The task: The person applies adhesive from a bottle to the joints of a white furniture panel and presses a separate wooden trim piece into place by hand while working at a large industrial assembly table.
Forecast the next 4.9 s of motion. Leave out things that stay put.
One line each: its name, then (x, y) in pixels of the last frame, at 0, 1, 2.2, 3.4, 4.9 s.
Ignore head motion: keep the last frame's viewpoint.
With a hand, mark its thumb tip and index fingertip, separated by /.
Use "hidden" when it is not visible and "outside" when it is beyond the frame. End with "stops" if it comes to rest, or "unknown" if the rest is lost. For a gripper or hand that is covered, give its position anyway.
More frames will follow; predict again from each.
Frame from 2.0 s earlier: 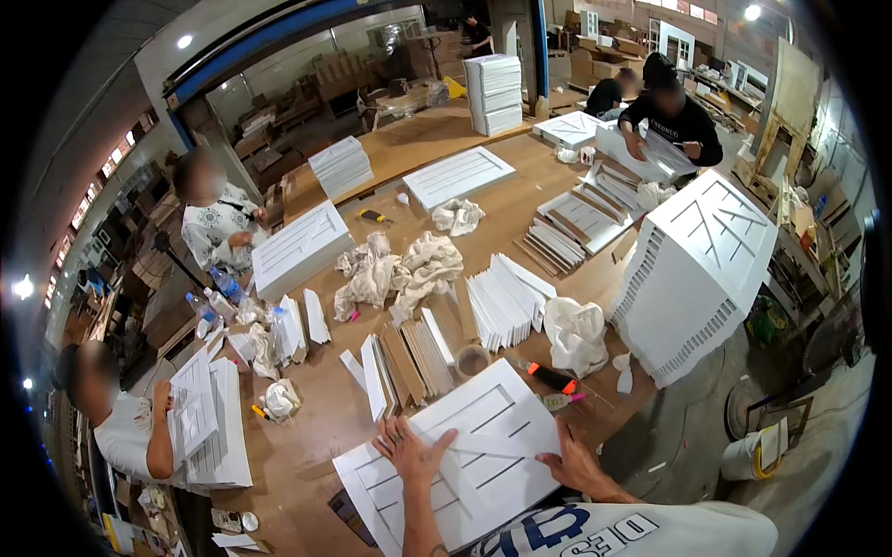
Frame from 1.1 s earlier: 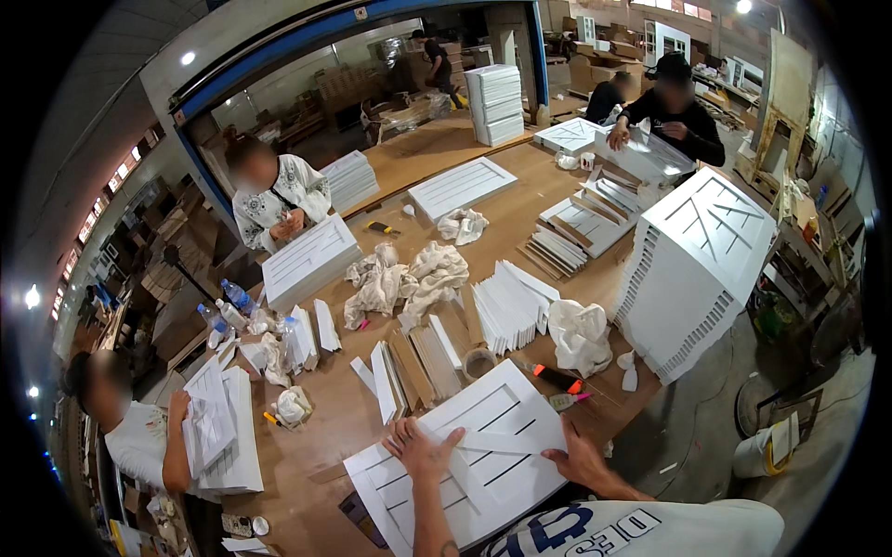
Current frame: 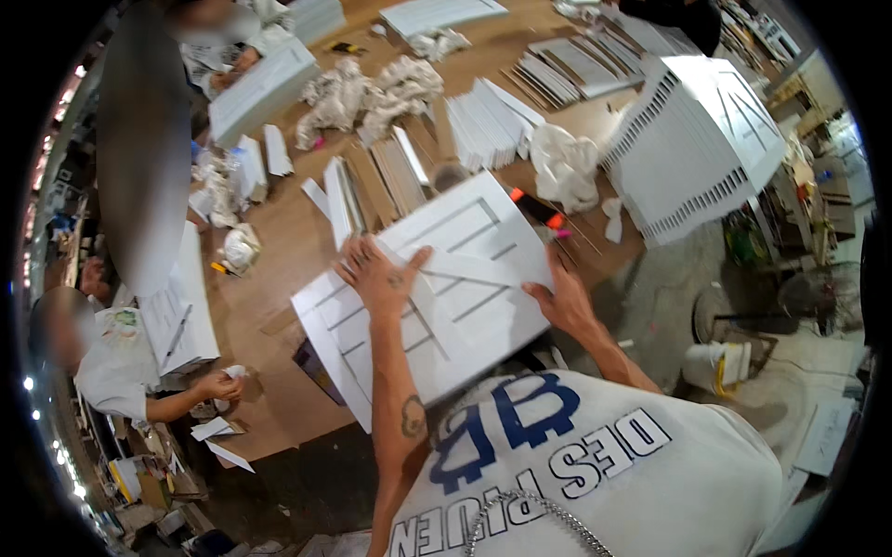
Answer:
white door panel with diagonal braces: (429, 294) (425, 299) (332, 240) (315, 305) (514, 183)
left hand: (430, 257)/(368, 242) (319, 306)/(293, 307) (188, 396)/(185, 368) (145, 433)/(152, 385) (279, 282)/(305, 240)
right hand: (527, 288)/(548, 245) (542, 263)/(555, 231) (572, 123)/(523, 108) (643, 118)/(532, 115) (694, 291)/(684, 283)

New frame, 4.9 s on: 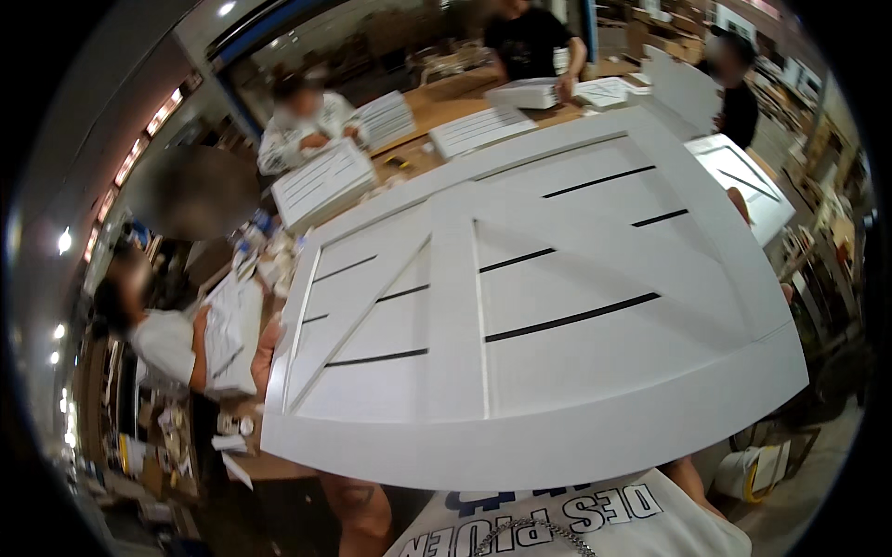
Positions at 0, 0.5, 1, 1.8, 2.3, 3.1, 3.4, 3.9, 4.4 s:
white door panel with diagonal braces: (467, 299) (628, 241) (683, 232) (698, 190) (717, 190) stops
left hand: (283, 338)/(304, 319) (461, 229)/(493, 223) (520, 227)/(544, 213) (624, 170)/(594, 163) (733, 291)/(670, 237) (667, 308)/(637, 277) (580, 351)/(569, 349) (598, 338)/(581, 321) (587, 362)/(574, 363)
right hand: (684, 395)/(679, 388) (762, 321)/(750, 311) (791, 242)/(769, 224) (788, 155)/(771, 160) (787, 199)/(774, 193) (791, 249)/(789, 244) (710, 348)/(707, 341) (713, 360)/(710, 347) (757, 325)/(756, 317)

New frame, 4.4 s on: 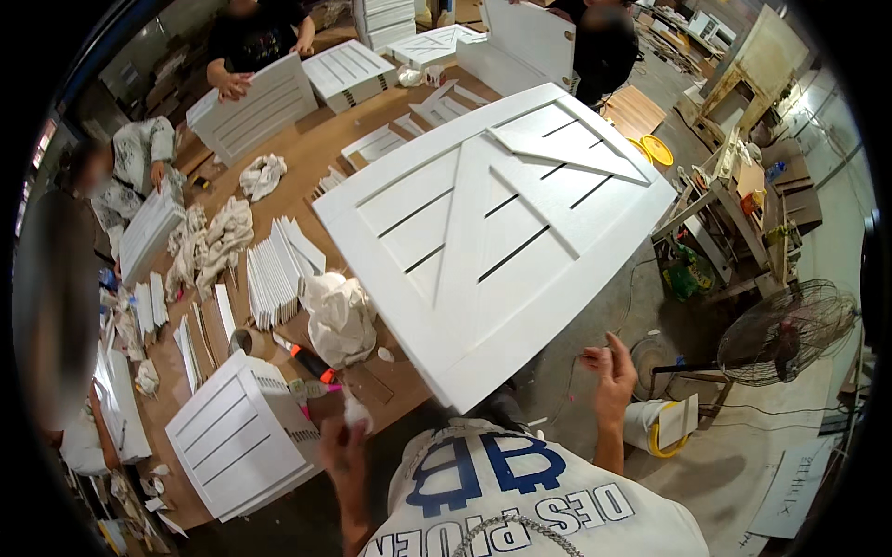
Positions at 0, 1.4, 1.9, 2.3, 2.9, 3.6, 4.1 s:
white door panel with diagonal braces: (509, 212) (530, 202) (504, 228) (520, 215) (563, 197) (551, 194) (551, 185)
small white glue bottle: (357, 414) (682, 113) (630, 108) (609, 133) (584, 125) stops
left hand: (360, 423)/(350, 422) (580, 280)/(544, 299) (478, 219)/(462, 288) (547, 183)/(497, 204) (604, 186)/(531, 168) (592, 183)/(521, 174) (597, 186)/(530, 175)
right hand: (604, 349)/(606, 334) (681, 116)/(659, 109) (624, 122)/(613, 115) (609, 151)/(606, 140) (583, 137)/(580, 136) (580, 130)/(580, 132) (585, 132)/(583, 139)

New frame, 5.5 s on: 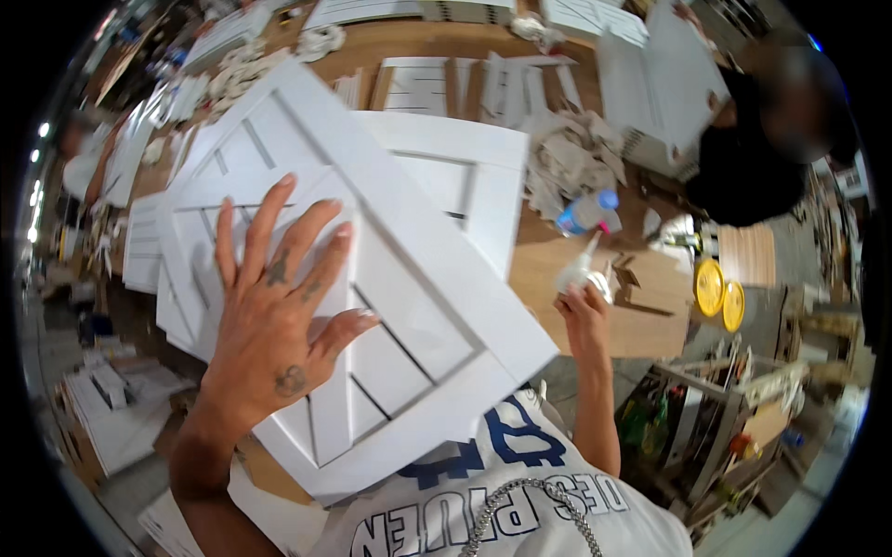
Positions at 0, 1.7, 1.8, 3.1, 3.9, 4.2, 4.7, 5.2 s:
white door panel with diagonal braces: (328, 272) (314, 293) (311, 286) (294, 287) (272, 291) (283, 299) (286, 291) (310, 296)
small white glue bottle: (574, 274) (580, 275) (582, 278) (521, 228) (486, 274) (497, 274) (503, 269) (498, 261)
left hand: (362, 313)/(347, 232) (334, 273)/(343, 234) (325, 277)/(340, 235) (284, 250)/(358, 212) (259, 244)/(354, 224) (261, 237)/(351, 214) (272, 231)/(347, 212) (281, 258)/(330, 225)
right hand: (571, 288)/(566, 280) (563, 288)/(564, 281) (572, 287)/(572, 278) (482, 245)/(499, 225) (459, 300)/(476, 277) (467, 294)/(479, 271) (470, 282)/(495, 237) (467, 284)/(511, 228)

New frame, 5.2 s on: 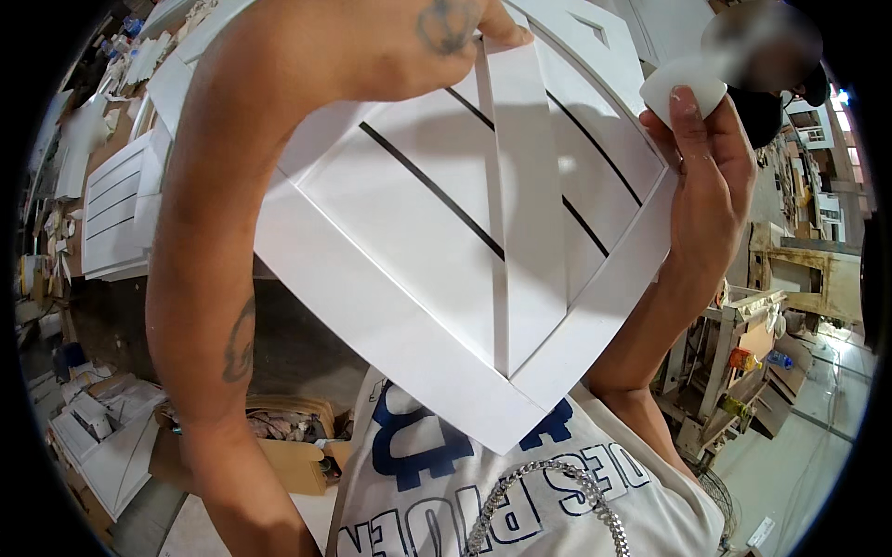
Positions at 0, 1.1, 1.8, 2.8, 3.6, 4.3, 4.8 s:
white door panel with diagonal braces: (439, 132) (406, 104) (409, 133) (405, 97) (407, 84) (415, 85) (424, 76)
small white glue bottle: (683, 86) (677, 89) (667, 70) outside outside outside outside
left hand: (440, 56)/(499, 39) (424, 55)/(523, 48) (443, 102)/(503, 62) (435, 39)/(457, 13) (415, 29)/outside (403, 14)/outside (392, 15)/outside
right hand: (682, 92)/(671, 72) (681, 91)/(656, 86) (674, 71)/(650, 58) outside outside outside outside

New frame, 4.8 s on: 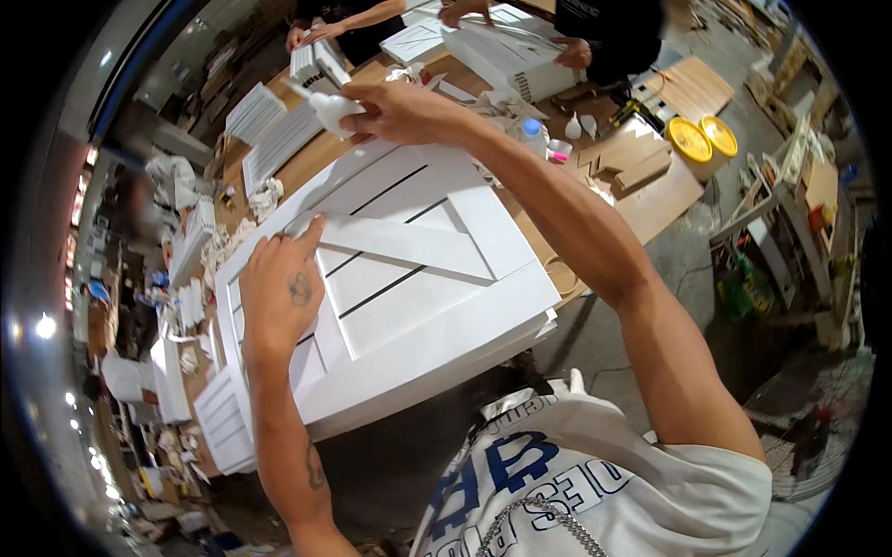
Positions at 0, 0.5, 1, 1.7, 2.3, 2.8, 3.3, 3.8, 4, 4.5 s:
white door panel with diagonal braces: (348, 278) (342, 284) (340, 283) (343, 286) (343, 291) (357, 285) (371, 278) (336, 283) (322, 273) (326, 272)
small white glue bottle: (336, 113) (341, 113) (353, 112) (347, 116) (352, 110) (364, 103) (386, 78) (385, 115) (381, 140) (372, 170)
left hand: (304, 262)/(316, 220) (305, 267)/(320, 220) (316, 264)/(325, 217) (307, 243)/(311, 238) (276, 250)/(271, 209) (280, 246)/(278, 181) (316, 255)/(326, 213) (334, 272)/(339, 226) (319, 295)/(330, 243) (295, 299)/(310, 237)
right hand: (342, 126)/(337, 109) (348, 126)/(343, 103) (358, 125)/(357, 106) (355, 128)/(355, 110) (358, 123)/(351, 104) (361, 115)/(361, 97) (385, 84)/(384, 79) (378, 115)/(390, 120) (368, 148)/(388, 151) (373, 174)/(382, 159)

